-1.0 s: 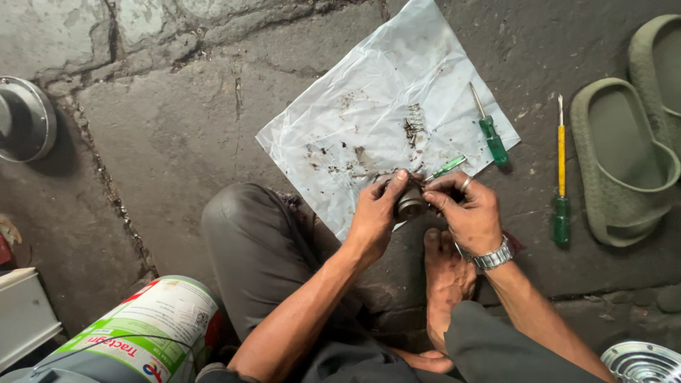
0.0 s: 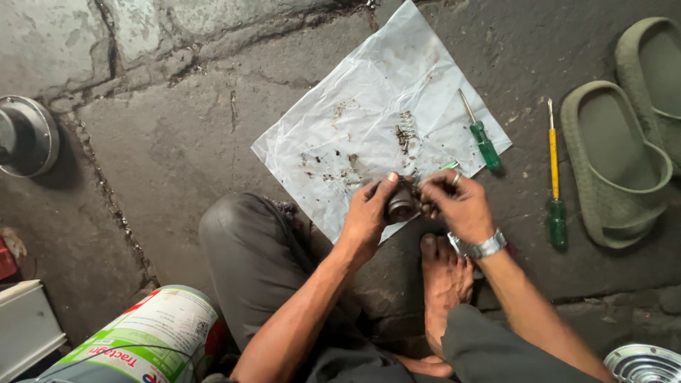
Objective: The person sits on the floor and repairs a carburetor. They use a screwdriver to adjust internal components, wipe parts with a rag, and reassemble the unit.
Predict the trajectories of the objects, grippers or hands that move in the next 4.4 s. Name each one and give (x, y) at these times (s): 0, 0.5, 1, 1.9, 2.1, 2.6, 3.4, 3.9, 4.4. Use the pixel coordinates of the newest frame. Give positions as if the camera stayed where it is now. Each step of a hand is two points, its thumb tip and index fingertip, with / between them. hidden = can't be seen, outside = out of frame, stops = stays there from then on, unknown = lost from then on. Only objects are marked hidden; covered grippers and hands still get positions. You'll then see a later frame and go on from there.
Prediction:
round metal carburetor part: (401, 203) (386, 195) (394, 195) (396, 195) (396, 198) (397, 197) (402, 201) (400, 198) (399, 207)
left hand: (391, 177)/(408, 181) (368, 164)/(395, 164) (371, 164)/(396, 177) (384, 169)/(388, 175) (387, 172)/(386, 185) (388, 173)/(389, 176) (397, 185)/(395, 172) (415, 203)/(386, 170) (417, 215)/(386, 166)
right hand: (424, 186)/(424, 183) (411, 164)/(405, 149) (410, 176)/(408, 169) (401, 175)/(404, 162) (401, 178)/(395, 164) (411, 182)/(403, 168) (414, 185)/(416, 174) (423, 194)/(429, 166) (430, 211)/(432, 165)

